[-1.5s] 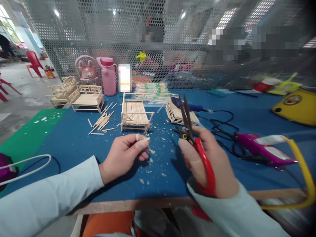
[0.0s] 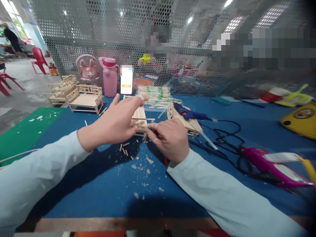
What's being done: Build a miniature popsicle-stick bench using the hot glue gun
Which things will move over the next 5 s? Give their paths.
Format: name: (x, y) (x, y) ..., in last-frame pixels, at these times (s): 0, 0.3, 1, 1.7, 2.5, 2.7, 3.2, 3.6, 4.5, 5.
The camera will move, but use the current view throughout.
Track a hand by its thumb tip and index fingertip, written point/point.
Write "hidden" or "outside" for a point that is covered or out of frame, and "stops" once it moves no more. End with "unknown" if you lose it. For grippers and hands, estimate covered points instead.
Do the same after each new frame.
blue hot glue gun: (188, 114) (188, 114) (188, 114) (188, 114) (188, 114) (188, 114) (188, 114) (188, 114) (186, 113) (196, 104)
short wooden stick piece: hidden hidden hidden hidden hidden hidden (139, 132) (140, 129) (140, 155) (140, 154)
left hand: (135, 123)/(149, 100) (143, 126)/(156, 112) (146, 123)/(156, 112) (146, 123)/(157, 111) (135, 144)/(137, 135) (138, 151)/(141, 143) (139, 139)/(142, 126) (142, 127)/(145, 129) (141, 157)/(140, 162) (141, 156)/(140, 162)
right hand: (147, 127)/(148, 129) (149, 126)/(148, 129) (149, 129)/(149, 125) (149, 127)/(147, 126) (147, 125)/(146, 127) (145, 125)/(144, 127) (145, 127)/(143, 129) (144, 127)/(143, 129) (188, 121)/(183, 113) (186, 106)/(191, 112)

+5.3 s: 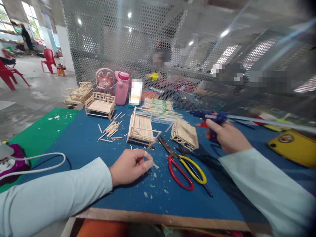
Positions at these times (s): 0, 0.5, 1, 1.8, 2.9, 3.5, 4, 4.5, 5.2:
blue hot glue gun: (211, 118) (192, 153) (184, 148) (186, 146) (186, 126) (194, 131) stops
short wooden stick piece: (151, 161) (151, 163) (152, 163) (152, 164) (152, 138) stops
left hand: (151, 162)/(150, 167) (152, 164)/(150, 168) (152, 165)/(151, 169) (152, 165)/(151, 169) (152, 139)/(152, 140) (152, 135)/(151, 140) stops
right hand: (202, 119)/(202, 127) (187, 161)/(179, 144) (179, 155)/(172, 141) (180, 151)/(174, 148) (192, 126)/(190, 119) (153, 142)/(156, 136) (153, 143)/(155, 139) stops

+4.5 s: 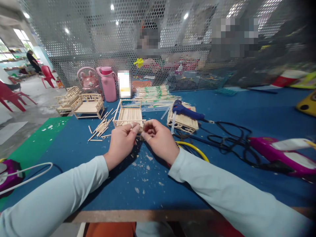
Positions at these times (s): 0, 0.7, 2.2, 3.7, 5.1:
left hand: (138, 126)/(141, 131) (138, 126)/(140, 133) (137, 128)/(141, 128) (138, 128)/(140, 125) (140, 134)/(139, 122)
right hand: (142, 133)/(143, 129) (143, 133)/(143, 129) (142, 131)/(143, 129) (141, 126)/(141, 129) (143, 124)/(143, 127)

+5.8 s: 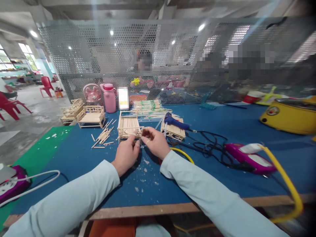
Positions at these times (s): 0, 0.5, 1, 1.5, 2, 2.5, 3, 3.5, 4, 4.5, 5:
left hand: (138, 142)/(138, 133) (138, 142)/(138, 132) (139, 142)/(137, 132) (138, 143)/(138, 132) (138, 143)/(138, 131) (138, 143)/(138, 132) (138, 143)/(135, 131) (139, 144)/(137, 132) (139, 144)/(136, 131) (117, 130)/(118, 127) (112, 132)/(114, 144)
right hand: (142, 137)/(141, 134) (140, 134)/(141, 134) (139, 135)/(140, 136) (140, 134)/(140, 135) (141, 135)/(141, 135) (140, 134)/(140, 135) (140, 134)/(141, 135) (144, 139)/(142, 133) (144, 141)/(144, 125) (143, 136)/(147, 137) (130, 157)/(126, 157)

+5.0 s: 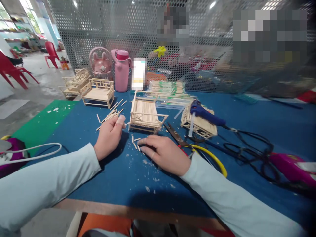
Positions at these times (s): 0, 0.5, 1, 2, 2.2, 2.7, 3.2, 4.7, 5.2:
short wooden stick piece: (138, 140) (138, 140) (145, 141) (154, 135) (160, 118) (153, 118) (150, 119) stops
left hand: (122, 115)/(122, 130) (127, 122)/(128, 124) (143, 145)/(144, 128) (139, 135)/(140, 115) (141, 120)/(155, 87) (151, 118)/(161, 98) (146, 118)/(161, 99) (149, 118)/(165, 99) (149, 119)/(163, 100)
right hand: (141, 148)/(136, 146) (142, 146)/(142, 148) (147, 139)/(147, 144) (160, 132)/(156, 132) (164, 120)/(160, 120) (158, 121)/(155, 120) (171, 123)/(172, 109) (153, 122)/(151, 120) (154, 121)/(151, 118)

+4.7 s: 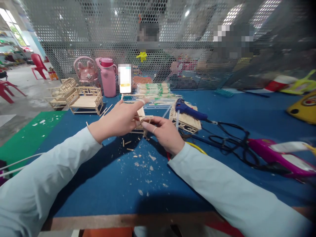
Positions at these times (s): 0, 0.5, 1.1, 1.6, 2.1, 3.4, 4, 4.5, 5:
left hand: (137, 120)/(149, 100) (137, 121)/(148, 102) (116, 111)/(115, 93) (113, 122)/(109, 109) (118, 128)/(117, 117) (135, 126)/(133, 129) (121, 153)/(118, 150) (129, 143)/(125, 145) (132, 142)/(125, 152)
right hand: (141, 124)/(139, 121) (141, 123)/(139, 120) (141, 122)/(139, 121) (141, 122)/(139, 123) (141, 122)/(139, 122) (140, 124)/(138, 123) (137, 141)/(135, 141) (133, 140)/(132, 142) (140, 137)/(134, 135)

